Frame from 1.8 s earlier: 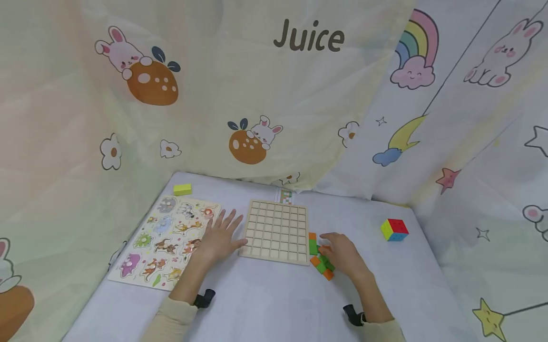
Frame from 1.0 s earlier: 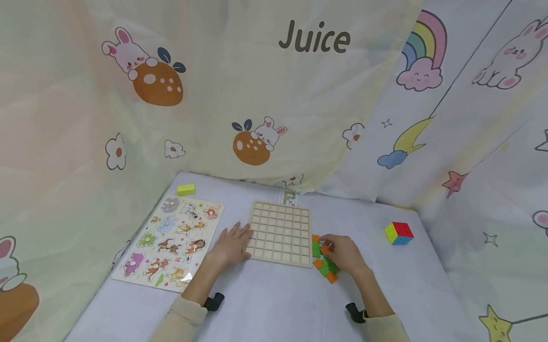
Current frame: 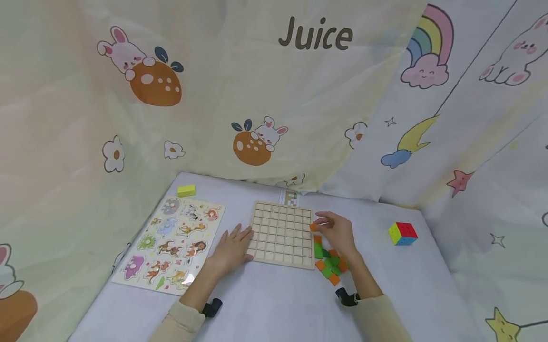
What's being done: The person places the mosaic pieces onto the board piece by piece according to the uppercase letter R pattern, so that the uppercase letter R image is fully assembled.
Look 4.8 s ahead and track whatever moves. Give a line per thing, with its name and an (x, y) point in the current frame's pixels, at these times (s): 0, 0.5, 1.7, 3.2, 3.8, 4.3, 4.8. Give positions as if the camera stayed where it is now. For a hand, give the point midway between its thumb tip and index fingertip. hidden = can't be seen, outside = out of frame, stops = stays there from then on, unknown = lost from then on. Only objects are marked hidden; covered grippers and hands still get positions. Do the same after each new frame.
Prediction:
orange square tile: (314, 227) (301, 219) (275, 215) stops
right hand: (318, 221) (306, 215) (279, 211) (302, 211) (319, 228) (320, 246) (321, 245)

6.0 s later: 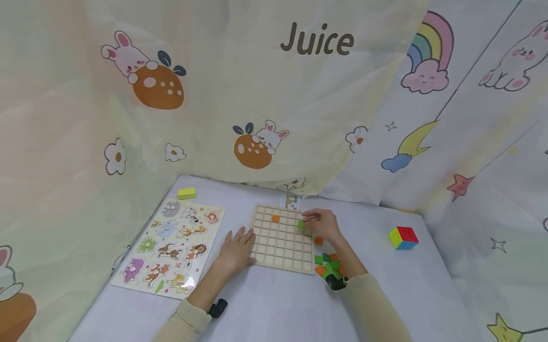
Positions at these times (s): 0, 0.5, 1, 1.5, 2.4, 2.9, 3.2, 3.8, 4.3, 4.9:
green square tile: (301, 225) (290, 221) (283, 220) stops
orange square tile: (319, 240) (319, 240) (319, 240) (319, 240) (319, 240) (319, 240) (319, 240) (313, 227) (300, 222) (291, 221)
right hand: (305, 221) (295, 216) (287, 215) (286, 218) (320, 234) (321, 237) (321, 235) (318, 224) (304, 218) (294, 216)

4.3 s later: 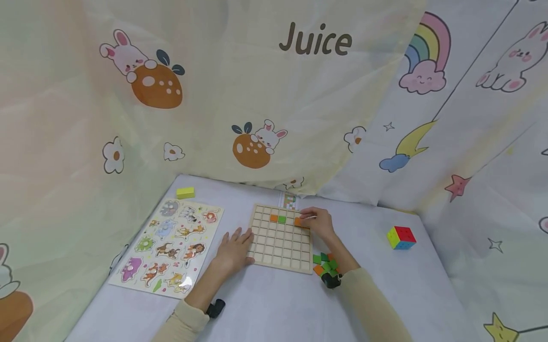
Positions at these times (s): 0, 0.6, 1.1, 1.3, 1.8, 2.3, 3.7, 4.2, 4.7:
dark green tile: hidden hidden hidden hidden hidden (324, 257) (325, 253) (314, 232) (304, 222)
right hand: (303, 218) (292, 216) (295, 218) (299, 217) (311, 223) (321, 237) (327, 248) (318, 228) (308, 218)

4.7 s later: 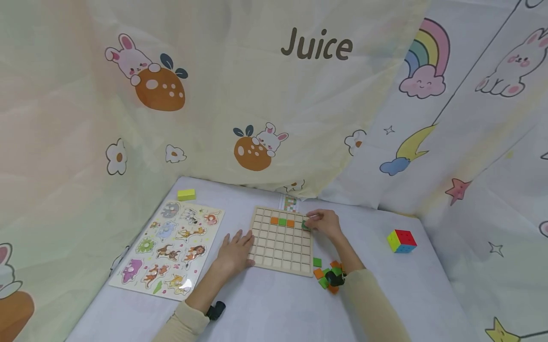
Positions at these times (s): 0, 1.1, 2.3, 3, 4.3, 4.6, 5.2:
green square tile: (317, 262) (317, 262) (317, 262) (318, 263) (291, 236) (284, 230) (274, 228)
right hand: (309, 220) (304, 222) (322, 248) (322, 263) (295, 234) (288, 228) (278, 224)

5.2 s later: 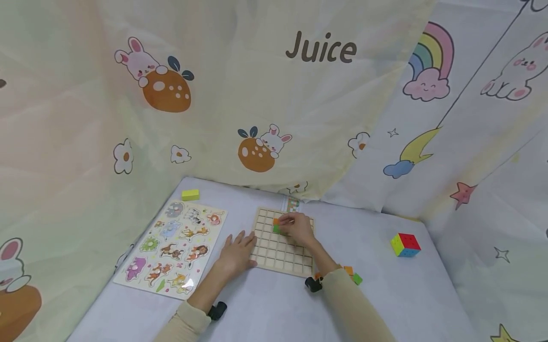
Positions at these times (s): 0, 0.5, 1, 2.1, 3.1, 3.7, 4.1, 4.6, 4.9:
orange square tile: (321, 277) (321, 277) (321, 277) (321, 277) (320, 277) (316, 259) (307, 243) (296, 237) (289, 236)
right hand: (280, 225) (279, 227) (283, 228) (317, 256) (320, 274) (318, 251) (313, 237) (303, 232) (295, 232)

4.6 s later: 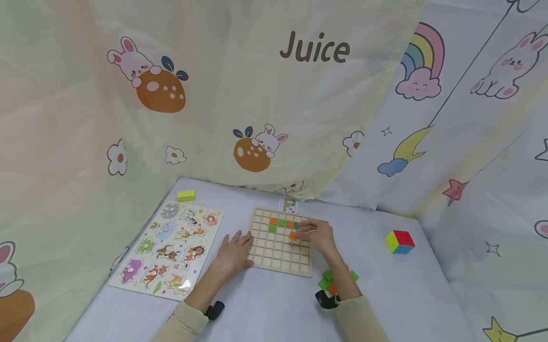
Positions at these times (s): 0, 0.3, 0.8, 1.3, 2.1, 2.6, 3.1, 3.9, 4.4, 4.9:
orange square tile: (293, 236) (286, 235) (274, 235) stops
green square tile: (328, 276) (328, 276) (328, 276) (328, 276) (328, 276) (328, 276) (328, 276) (325, 271) (312, 254) (298, 239)
right hand: (299, 231) (291, 231) (278, 230) (274, 233) (285, 233) (305, 241) (324, 268) (327, 265) (315, 247) (303, 234)

